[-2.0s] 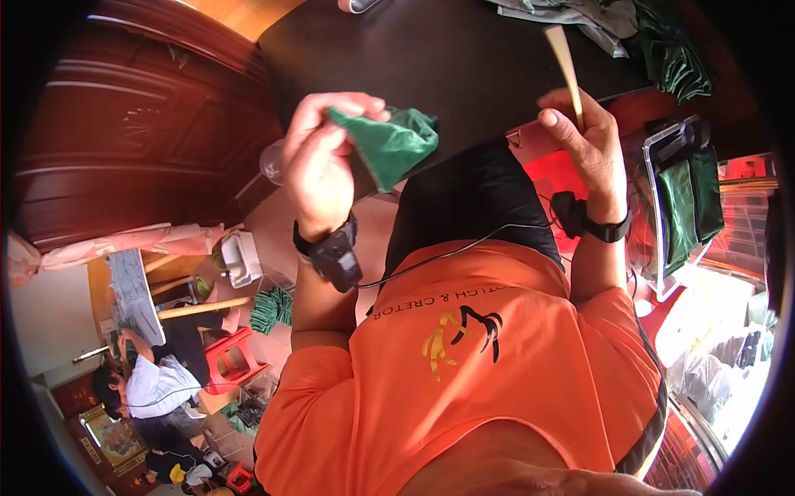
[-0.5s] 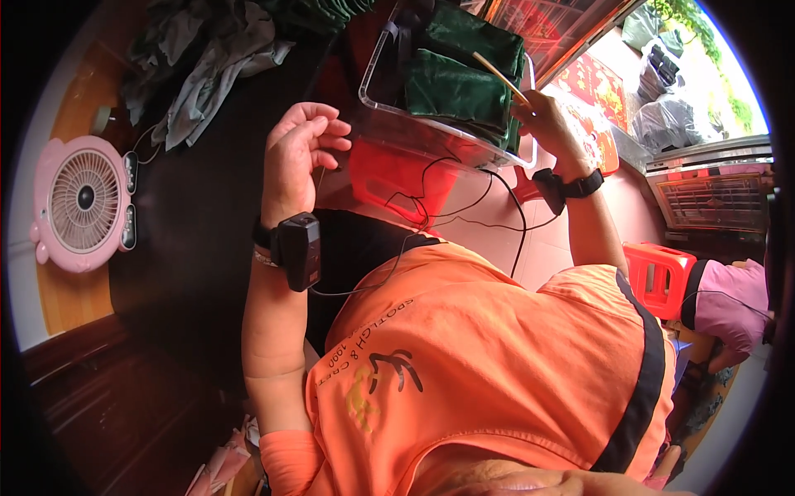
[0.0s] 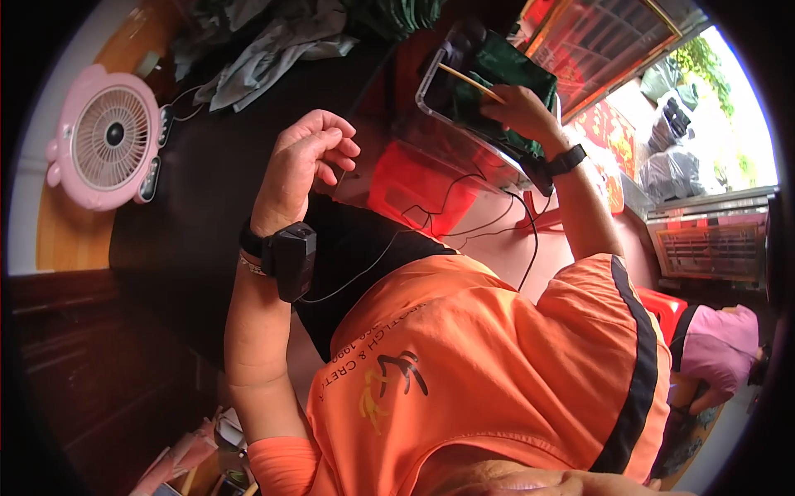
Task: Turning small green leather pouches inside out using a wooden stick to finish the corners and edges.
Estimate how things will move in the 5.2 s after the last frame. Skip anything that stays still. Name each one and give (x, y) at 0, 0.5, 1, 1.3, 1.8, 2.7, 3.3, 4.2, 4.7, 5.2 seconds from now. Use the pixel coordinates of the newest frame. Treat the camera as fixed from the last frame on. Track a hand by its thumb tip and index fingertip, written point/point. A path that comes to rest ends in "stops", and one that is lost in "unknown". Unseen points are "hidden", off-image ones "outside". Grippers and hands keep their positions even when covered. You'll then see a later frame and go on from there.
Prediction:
wooden stick: (473, 83) (450, 33) (265, 30) (225, 13) (164, 117) (170, 160) (170, 161) (160, 167) (165, 179) (163, 183)
green pouch with grey lining: hidden hidden (263, 60) (227, 71) (211, 166) (199, 181) (192, 179) (220, 170) (227, 180) (230, 184)
left hand: (334, 126)/(349, 131) (220, 170)/(237, 167) (222, 171)/(232, 168) (213, 173)/(219, 168) (187, 175)/(187, 156) (182, 190)/(186, 187) (180, 189)/(184, 185) (190, 182)/(198, 181) (192, 191)/(195, 181) (188, 192)/(193, 176)
right hand: (484, 110)/(487, 109) (461, 67)/(462, 66) (282, 25)/(281, 21) (233, 24)/(222, 25) (191, 129)/(179, 131) (186, 180)/(197, 175) (189, 178)/(201, 173) (180, 179)/(195, 182) (190, 187)/(202, 187) (188, 189)/(201, 187)

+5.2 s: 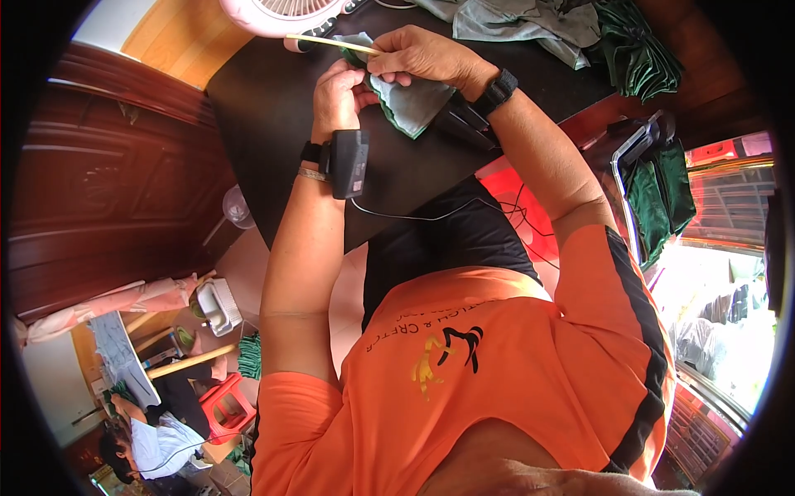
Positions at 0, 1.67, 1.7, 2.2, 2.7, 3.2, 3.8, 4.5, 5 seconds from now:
green pouch with grey lining: (400, 92) (404, 83) (404, 83) (401, 80) (400, 76) (389, 78) (381, 86) (381, 93) (383, 86)
left hand: (358, 70)/(372, 60) (368, 72)/(375, 73) (368, 73)/(376, 72) (374, 73)/(381, 73) (374, 64)/(388, 65) (368, 73)/(374, 69) (349, 70)/(355, 61) (355, 65)/(357, 62) (353, 72)/(355, 66)

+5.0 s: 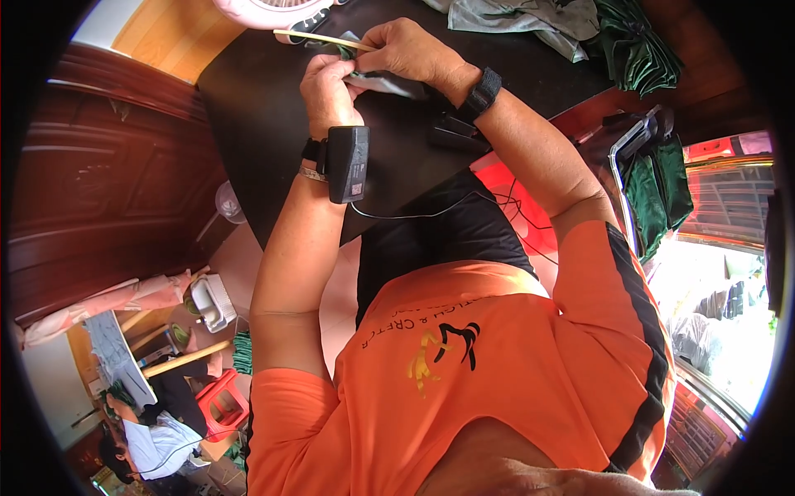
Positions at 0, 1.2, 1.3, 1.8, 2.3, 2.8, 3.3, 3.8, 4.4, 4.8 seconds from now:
wooden stick: (335, 40) (332, 37) (336, 39) (351, 33) (354, 24) (352, 21) (358, 18) (363, 3) (362, 6) outside
green pouch with grey lining: (376, 77) (378, 84) (373, 84) (367, 65) (366, 61) (360, 63) (376, 62) (387, 42) (352, 40) (386, 20)
left hand: (346, 63)/(348, 56) (348, 58)/(354, 43) (344, 57)/(355, 38) (331, 58)/(335, 46) (344, 50)/(346, 38) (334, 55)/(342, 40) (352, 62)/(364, 50) (364, 40)/(399, 51) (351, 47)/(370, 45) (387, 58)/(395, 43)
right hand: (355, 66)/(362, 63) (351, 65)/(357, 65) (351, 64)/(358, 63) (372, 52)/(375, 46) (375, 43)/(388, 39) (369, 45)/(386, 39) (376, 33)/(388, 26) (379, 21)/(377, 13) (361, 46)/(367, 36) (399, 21)/(393, 10)

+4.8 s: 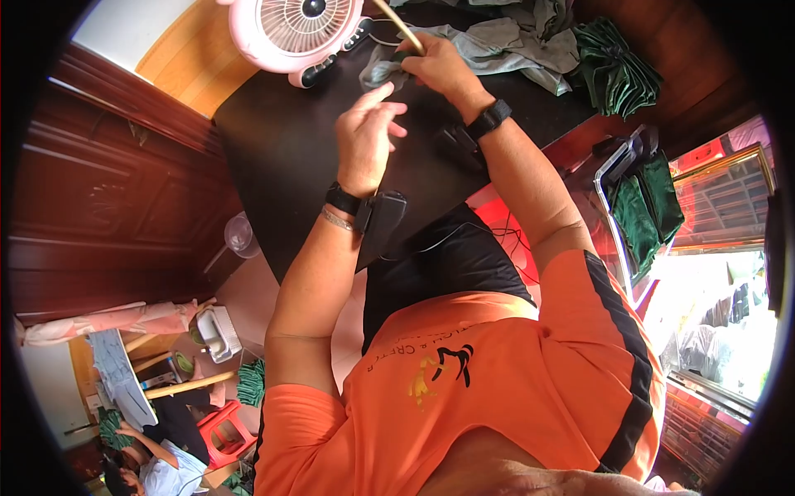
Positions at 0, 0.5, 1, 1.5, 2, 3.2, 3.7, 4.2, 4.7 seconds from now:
wooden stick: (400, 25) (368, 44) (367, 43) (381, 44) (372, 53) (364, 51) (353, 62) (333, 98) (340, 104)
green pouch with grey lining: (386, 67) (377, 106) (383, 112) (385, 114) (376, 111) (374, 105) (362, 101) (363, 103) (369, 114)
left hand: (388, 105)/(395, 89) (370, 94)/(369, 83) (373, 113)/(381, 102) (371, 112)/(381, 93) (365, 94)/(355, 102) (347, 97)/(358, 94) (349, 94)/(349, 96) (350, 103)/(359, 100) (342, 100)/(351, 98)
right hand: (398, 68)/(393, 57) (384, 81)/(380, 70) (382, 78)/(376, 71) (384, 78)/(373, 71) (378, 83)/(369, 81) (370, 94)/(366, 82) (357, 93)/(359, 91) (358, 116)/(358, 91) (365, 118)/(356, 98)

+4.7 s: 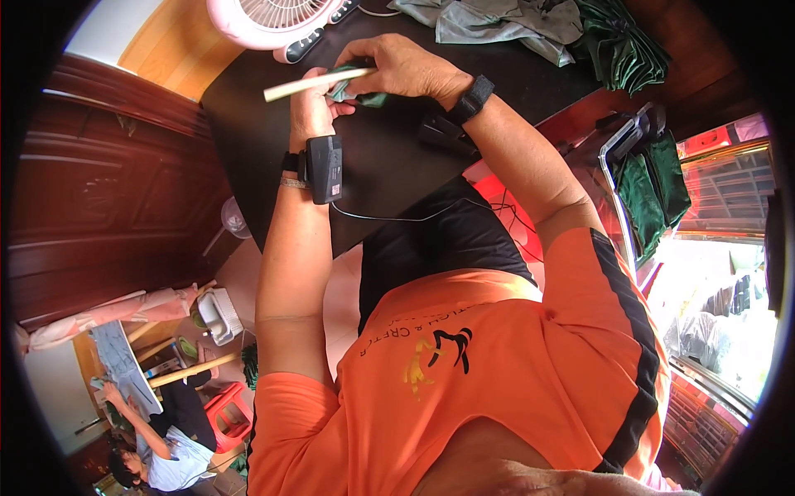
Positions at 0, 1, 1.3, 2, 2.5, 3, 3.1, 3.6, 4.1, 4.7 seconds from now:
wooden stick: (327, 78) (329, 42) (343, 39) (309, 81) (381, 38) (479, 22) (454, 58) (419, 76) (398, 114) (382, 132)
green pouch with grey lining: (358, 87) (355, 82) (360, 73) (350, 95) (385, 107) (432, 92) (400, 123) (377, 169) (383, 192) (377, 187)
left hand: (330, 73)/(339, 71) (332, 73)/(338, 75) (349, 77)/(352, 71) (338, 72)/(344, 80) (381, 74)/(372, 65) (371, 133)/(378, 125) (364, 132)/(380, 106) (362, 155)/(371, 131) (373, 186)/(384, 178) (378, 178)/(377, 181)
right hand: (354, 91)/(343, 71) (347, 82)/(347, 65) (356, 68)/(363, 56) (333, 110)/(333, 98) (379, 90)/(374, 80) (435, 63)/(429, 58) (415, 96)/(415, 79) (408, 145)/(407, 120) (401, 181)/(399, 174) (398, 169)/(408, 163)

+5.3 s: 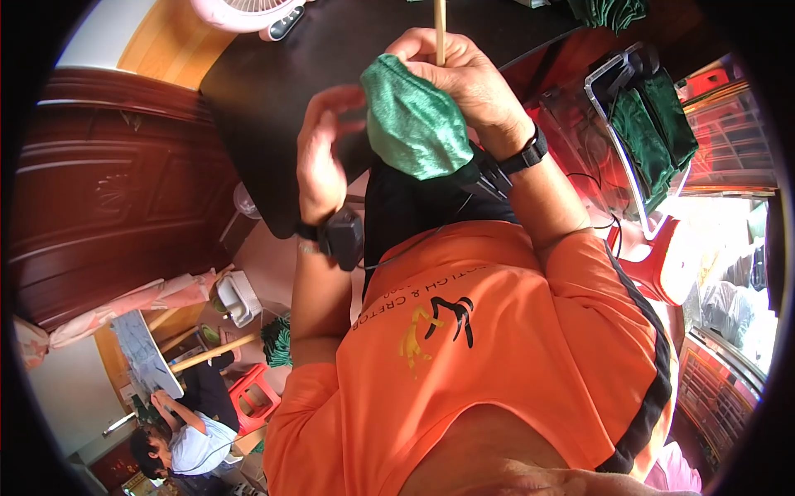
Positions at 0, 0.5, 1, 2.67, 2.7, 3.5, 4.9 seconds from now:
wooden stick: (440, 35) (358, 53) (388, 120) (379, 132) (379, 134) (405, 107) (421, 110)
green pouch with grey lining: (412, 120) (346, 122) (319, 113) (331, 135) (333, 136) (372, 119) (391, 112)
left hand: (324, 111)/(352, 93) (315, 103)/(328, 89) (281, 102)/(292, 80) (298, 119)/(307, 99) (299, 119)/(308, 99) (365, 128)/(350, 93) (371, 128)/(381, 104)
right hand: (398, 65)/(385, 65) (412, 79)/(409, 73) (437, 130)/(433, 128) (425, 139)/(425, 143) (424, 142)/(424, 146) (428, 126)/(424, 131) (440, 117)/(432, 129)

